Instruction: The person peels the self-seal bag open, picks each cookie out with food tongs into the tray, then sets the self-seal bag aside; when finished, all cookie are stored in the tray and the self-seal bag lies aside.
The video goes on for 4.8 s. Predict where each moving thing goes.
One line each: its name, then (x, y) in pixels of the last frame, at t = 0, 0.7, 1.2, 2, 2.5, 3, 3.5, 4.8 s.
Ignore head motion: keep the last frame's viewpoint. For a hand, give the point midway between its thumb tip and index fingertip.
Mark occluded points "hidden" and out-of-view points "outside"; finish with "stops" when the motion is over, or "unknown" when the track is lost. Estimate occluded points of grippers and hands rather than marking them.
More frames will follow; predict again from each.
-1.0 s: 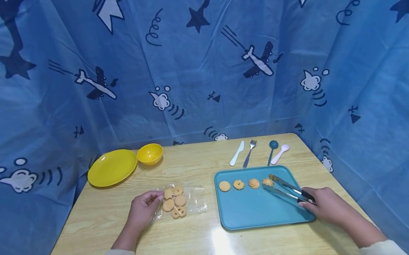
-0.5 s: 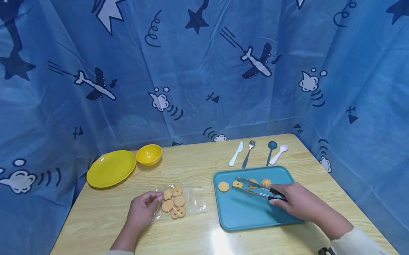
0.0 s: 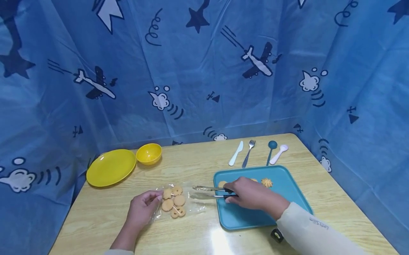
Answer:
metal tongs with black handle: (215, 193) (202, 197) (208, 195) (213, 197) (253, 191) (301, 189) (303, 190) (215, 195)
plain round cookie: (180, 200) (179, 201) (187, 198) (192, 197) (230, 186) (276, 181) (280, 181) (280, 182)
right hand: (225, 194) (210, 197) (217, 195) (223, 197) (259, 192) (304, 195) (307, 197) (227, 196)

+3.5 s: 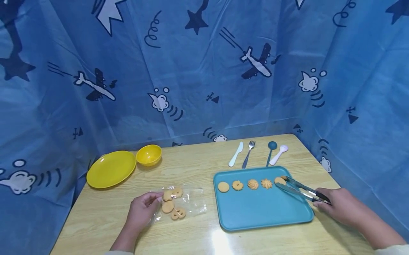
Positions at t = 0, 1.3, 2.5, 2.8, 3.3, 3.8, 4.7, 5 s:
metal tongs with black handle: (303, 191) (215, 195) (199, 193) (198, 192) (212, 194) (251, 203) (241, 202) (224, 194)
flower-shaped cookie with hole: (177, 193) (177, 193) (177, 193) (178, 192) (191, 193) (226, 200) (227, 207) (227, 207)
right hand: (307, 198) (226, 197) (208, 194) (208, 194) (223, 195) (257, 202) (247, 201) (233, 195)

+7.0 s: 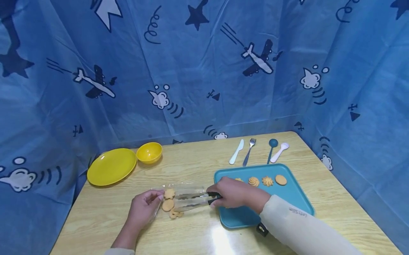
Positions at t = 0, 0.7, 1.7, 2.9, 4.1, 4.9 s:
metal tongs with black handle: (199, 199) (203, 200) (208, 198) (269, 200) (239, 195) (195, 191)
pretzel-shaped cookie: (176, 213) (178, 212) (180, 204) (243, 197) stops
right hand: (208, 196) (212, 197) (217, 199) (279, 201) (246, 194) (206, 191)

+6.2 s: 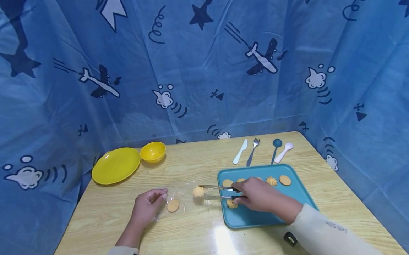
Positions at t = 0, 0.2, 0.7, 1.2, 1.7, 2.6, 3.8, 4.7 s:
metal tongs with black handle: (222, 193) (247, 194) (290, 202) (289, 204) (288, 205) (287, 201) (201, 198) (203, 194)
scalloped swirl cookie: (199, 191) (220, 191) (260, 194) (263, 197) stops
plain round cookie: (173, 205) (173, 205) (173, 205) (173, 205) (173, 205) (173, 205) (173, 205) (182, 201)
right hand: (231, 192) (252, 193) (294, 205) (297, 206) (294, 207) (291, 203) (211, 192) (214, 189)

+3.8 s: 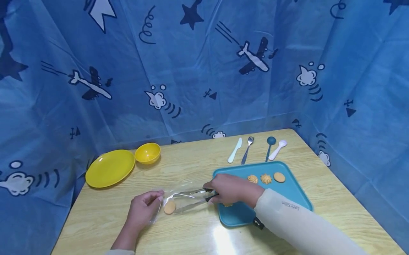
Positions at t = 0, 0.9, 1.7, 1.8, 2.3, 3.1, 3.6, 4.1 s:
metal tongs with black handle: (197, 198) (199, 194) (264, 192) (271, 193) (300, 197) (301, 197) (314, 168) (314, 175)
plain round cookie: (170, 207) (178, 201) (237, 191) (243, 191) (272, 192) stops
right hand: (206, 192) (209, 188) (270, 191) (277, 192) (305, 197) (306, 198) (317, 180) (314, 185)

